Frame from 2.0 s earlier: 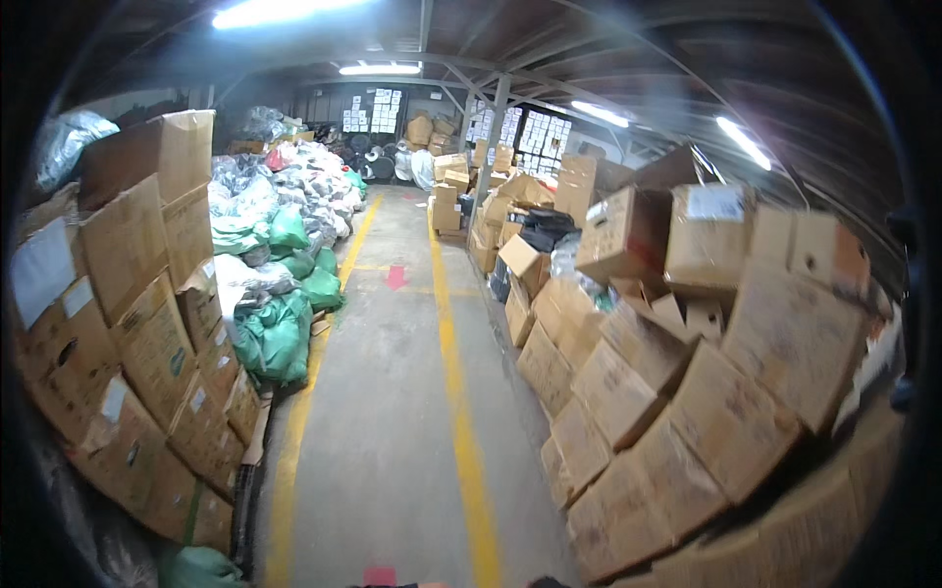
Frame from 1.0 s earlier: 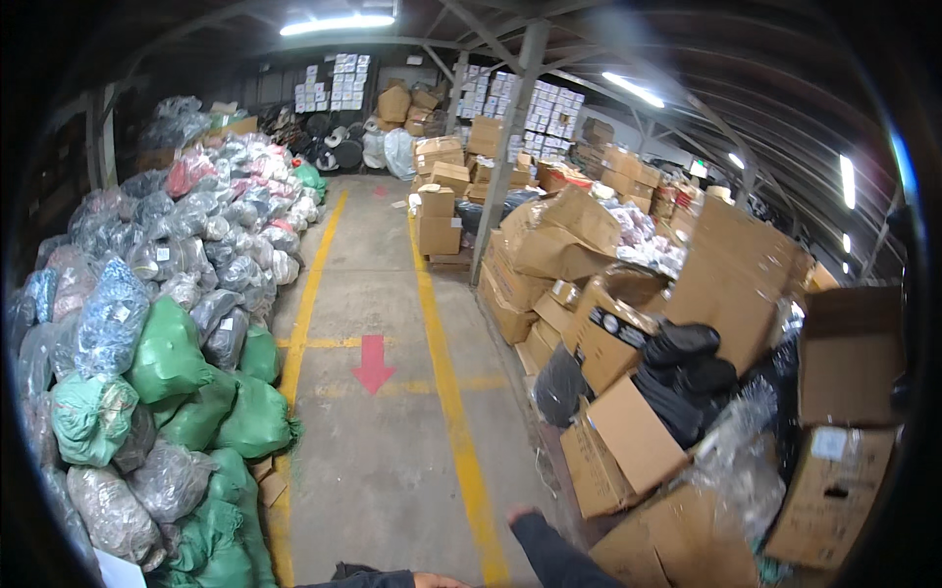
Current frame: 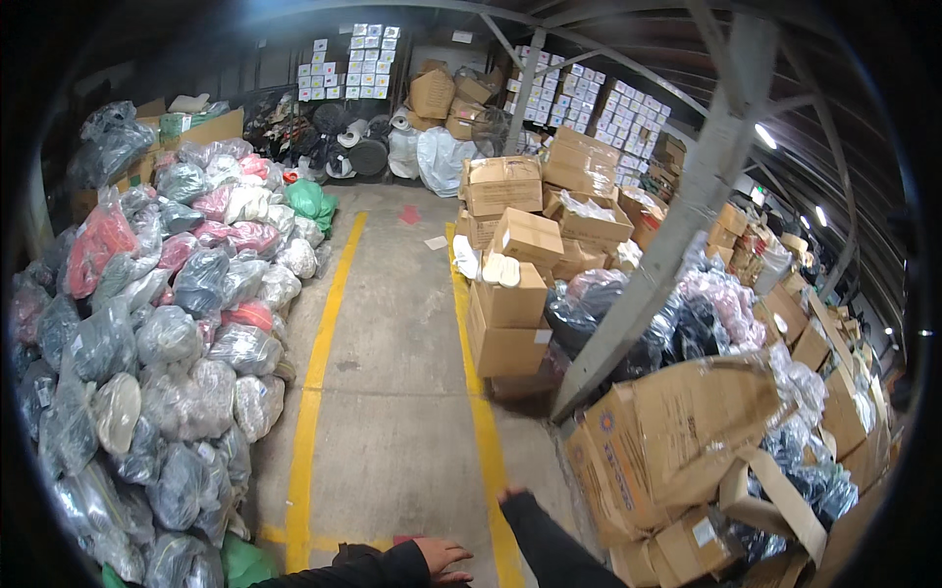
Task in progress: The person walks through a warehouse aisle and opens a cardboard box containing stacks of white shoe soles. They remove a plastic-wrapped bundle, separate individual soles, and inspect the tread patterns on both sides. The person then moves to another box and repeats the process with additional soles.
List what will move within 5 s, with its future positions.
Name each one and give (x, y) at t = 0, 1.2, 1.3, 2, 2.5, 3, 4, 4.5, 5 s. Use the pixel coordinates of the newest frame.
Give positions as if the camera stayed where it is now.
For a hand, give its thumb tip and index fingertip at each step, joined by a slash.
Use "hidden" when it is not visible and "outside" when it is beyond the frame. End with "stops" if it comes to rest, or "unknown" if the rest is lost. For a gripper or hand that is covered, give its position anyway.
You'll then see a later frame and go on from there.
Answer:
clear plastic bag of white shoe soles: hidden (495, 169) (495, 169) (495, 169) (507, 195) (507, 190) (504, 159) (504, 169) (500, 160)
left hand: (468, 576)/(469, 558) (428, 175)/(430, 177) (427, 174)/(430, 175) (481, 168)/(483, 169) (502, 191)/(503, 193) (510, 186)/(507, 189) (504, 155)/(505, 154) (513, 172)/(518, 171) (499, 167)/(502, 165)
right hand: (495, 491)/(499, 494) (445, 188)/(446, 187) (444, 195)/(447, 196) (475, 153)/(476, 152) (472, 162)/(475, 163) (470, 167)/(472, 168) (505, 150)/(505, 153) stops

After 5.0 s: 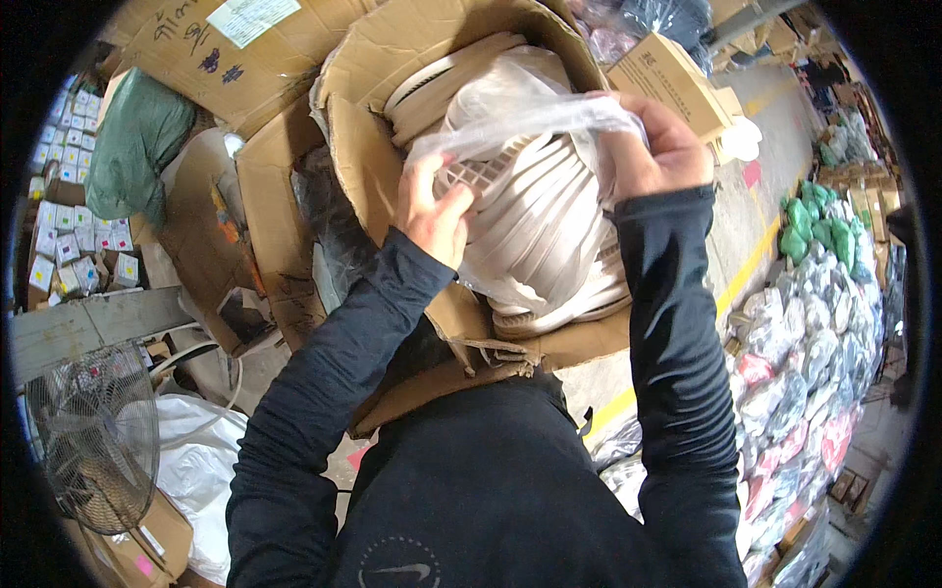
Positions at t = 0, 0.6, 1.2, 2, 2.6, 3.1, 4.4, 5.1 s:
clear plastic bag of white shoe soles: (527, 191) (507, 187) (575, 147) (581, 180) (599, 176) (583, 162) (587, 155) (596, 133)
left hand: (459, 213)/(469, 192) (462, 170)/(438, 140) (516, 103)/(497, 98) (571, 109)/(590, 58) (557, 135)/(580, 80) (555, 88)/(580, 62) (574, 147)/(512, 138) (565, 139)/(524, 129)
right hand: (605, 110)/(595, 100) (555, 127)/(548, 116) (678, 123)/(672, 111) (567, 203)/(576, 171) (557, 297)/(569, 263) (531, 173)/(560, 129) (569, 236)/(564, 203) (578, 266)/(571, 230)

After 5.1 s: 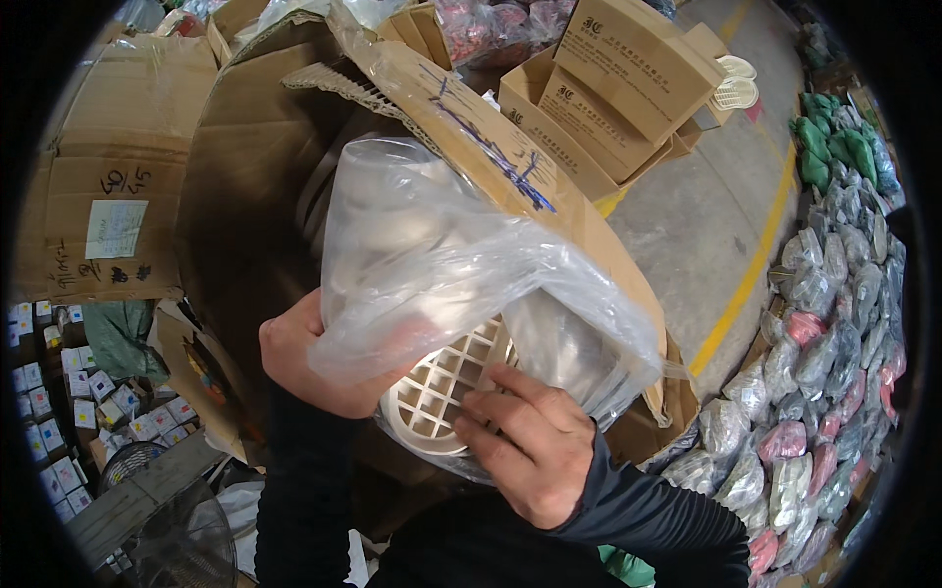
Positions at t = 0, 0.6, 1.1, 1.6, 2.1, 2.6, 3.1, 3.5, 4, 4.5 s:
clear plastic bag of white shoe soles: (464, 301) (466, 308) (478, 318) (461, 294) (450, 293) (460, 327) (467, 329) (481, 355) (500, 345) (483, 350)
left hand: (418, 329)/(382, 299) (398, 300)/(380, 269) (406, 280)/(388, 270) (397, 257)/(399, 230) (378, 231)/(366, 212) (462, 334)/(413, 180) (451, 300)/(415, 160) (463, 288)/(434, 133) (494, 341)/(431, 296) (481, 335)/(398, 290)
right hand: (498, 455)/(475, 427) (520, 380)/(525, 299) (402, 348)/(484, 273) (451, 384)/(478, 366) (447, 415)/(477, 388) (465, 383)/(502, 363) (430, 382)/(457, 311) (466, 443)/(480, 402) (433, 424)/(475, 355) (460, 485)/(461, 418)

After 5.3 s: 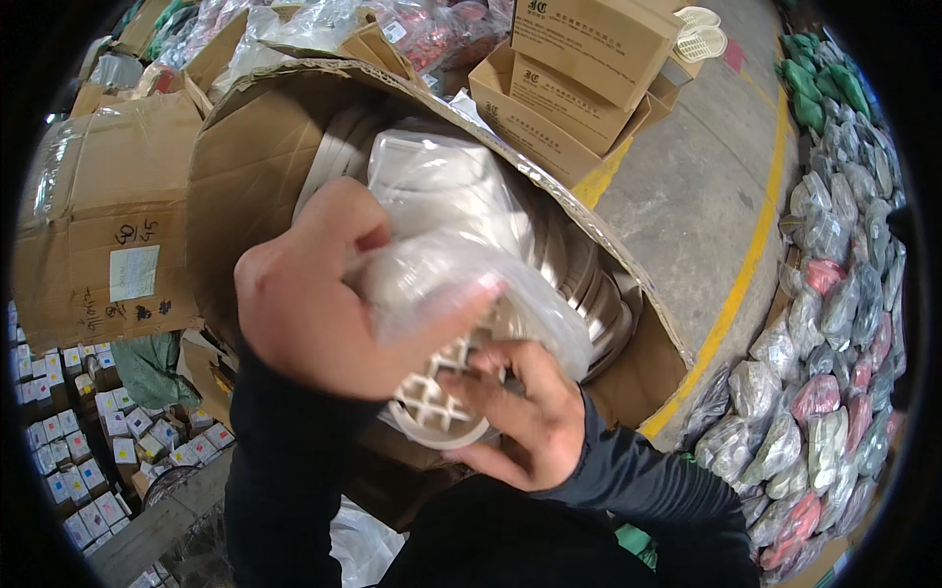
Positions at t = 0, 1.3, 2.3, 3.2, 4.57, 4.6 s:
clear plastic bag of white shoe soles: (464, 279) (444, 305) (418, 295) (416, 275) (415, 253) (416, 252)
left hand: (445, 287)/(373, 267) (394, 307)/(344, 283) (453, 347)/(429, 320) (431, 376)/(369, 343) (443, 380)/(354, 322) (442, 381)/(354, 322)
right hand: (459, 445)/(455, 373) (543, 365)/(538, 359) (516, 368)/(496, 347) (555, 401)/(535, 359) (571, 399)/(533, 358) (571, 400)/(532, 358)

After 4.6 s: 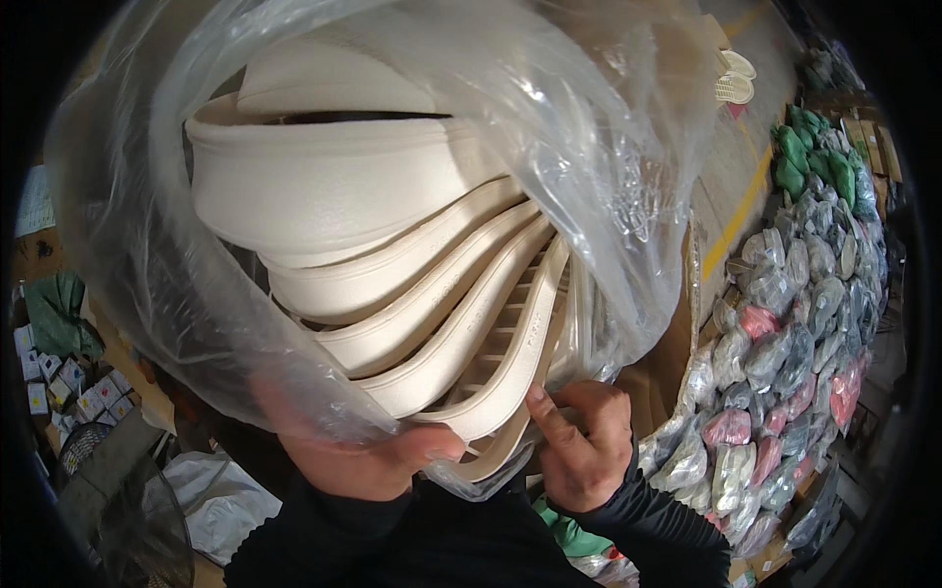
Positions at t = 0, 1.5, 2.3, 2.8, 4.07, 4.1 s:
clear plastic bag of white shoe soles: (405, 220) (336, 183) (345, 290) (349, 186) (342, 229) (342, 229)
left hand: (451, 446)/(294, 309) (320, 272)/(276, 229) (378, 378)/(328, 343) (320, 228)/(275, 242) (311, 190)/(237, 152) (312, 199)/(238, 158)
right hand: (553, 434)/(532, 391) (525, 477)/(526, 460) (560, 445)/(558, 439) (556, 495)/(555, 488) (528, 519)/(534, 512) (528, 514)/(534, 506)

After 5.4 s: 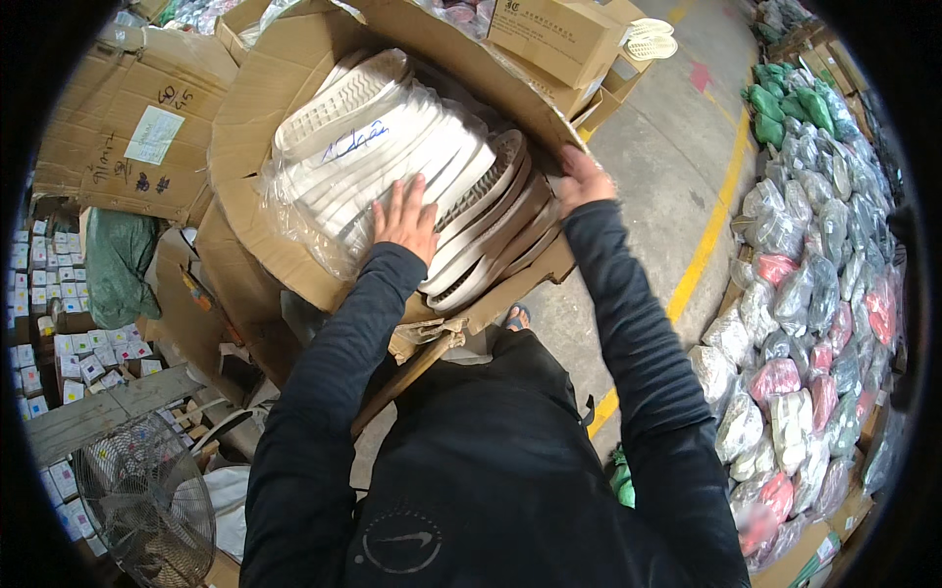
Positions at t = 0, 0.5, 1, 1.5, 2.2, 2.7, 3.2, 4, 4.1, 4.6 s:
clear plastic bag of white shoe soles: (375, 169) (347, 160) (342, 162) (342, 159) (364, 162) (363, 162) (368, 156) (370, 161) (373, 160) (380, 179)
open worn cardboard box: (397, 169) (406, 204) (406, 204) (406, 204) (397, 181) (410, 180) (405, 170) (411, 162) (411, 161) (387, 179)
white shoe sole with waffle tread: (478, 191) (467, 214) (475, 208) (449, 227) (479, 201) stops
left hand: (432, 233)/(434, 203) (413, 214)/(427, 180) (407, 201)/(419, 173) (403, 200)/(416, 168) (437, 216)/(442, 192) (443, 234)/(443, 203) (439, 234)/(433, 197) (428, 235)/(430, 204) (430, 237)/(431, 205) (331, 138)/(288, 122)
right hand: (554, 187)/(558, 151) (510, 249)/(490, 222) (524, 261)/(498, 230) (460, 241)/(460, 221) (566, 215)/(568, 174) (569, 209)/(564, 171) (575, 225)/(568, 174) (570, 238)/(567, 186) (572, 237)/(569, 186) (518, 208)/(547, 173)

